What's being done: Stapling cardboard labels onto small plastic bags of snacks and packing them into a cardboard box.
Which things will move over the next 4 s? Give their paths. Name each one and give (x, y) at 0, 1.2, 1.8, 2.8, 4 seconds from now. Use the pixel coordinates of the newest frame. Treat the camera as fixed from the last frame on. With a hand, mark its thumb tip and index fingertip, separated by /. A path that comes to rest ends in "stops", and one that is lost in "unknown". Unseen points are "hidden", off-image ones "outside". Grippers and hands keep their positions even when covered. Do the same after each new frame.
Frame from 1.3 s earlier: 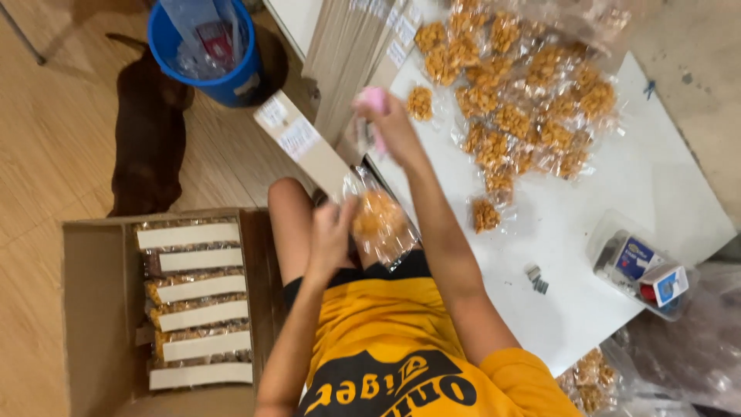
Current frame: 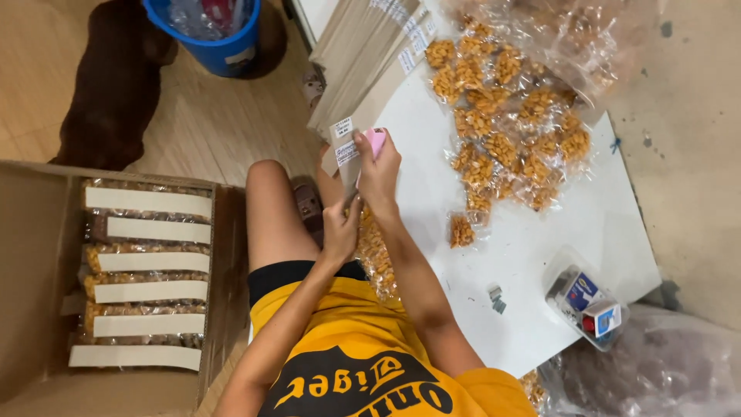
pink stapler: (373, 146) (371, 185) (364, 141) (351, 145) (358, 132)
cardboard strip filled with snack bags: (361, 214) (362, 221) (360, 220) (358, 220) (362, 229)
small snack bag: (367, 218) (354, 205) (361, 215) (353, 195) hidden
left hand: (363, 197)/(367, 211) (357, 191)/(353, 201) (357, 192)/(353, 207) (343, 185)/(343, 197) (351, 197)/(352, 201)
right hand: (353, 132)/(363, 145) (356, 198)/(363, 178) (340, 133)/(356, 132) (341, 162)/(346, 137) (349, 127)/(350, 132)

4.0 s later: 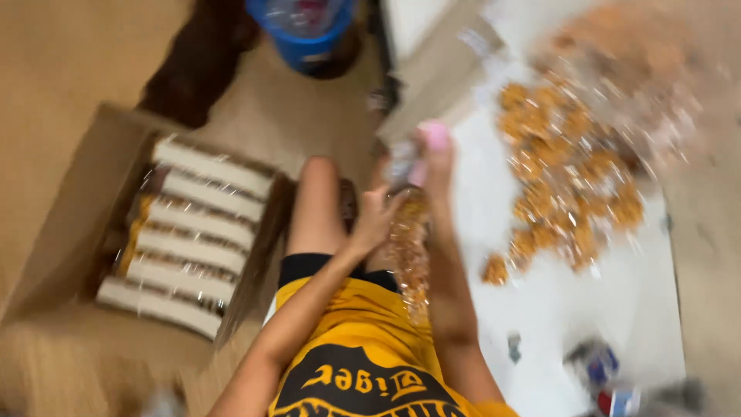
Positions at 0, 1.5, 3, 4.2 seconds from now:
pink stapler: (432, 139) (455, 252) (489, 219) (500, 275)
cardboard strip filled with snack bags: (408, 232) (198, 165) stops
small snack bag: (494, 270) (494, 270) (494, 270) (474, 273)
left hand: (408, 199)/(405, 203) (391, 149)/(388, 143) (441, 234)/(440, 195) (442, 224)/(440, 230)
right hand: (425, 132)/(424, 137) (444, 250)/(444, 249) (473, 204)/(488, 208) (479, 281)/(488, 265)

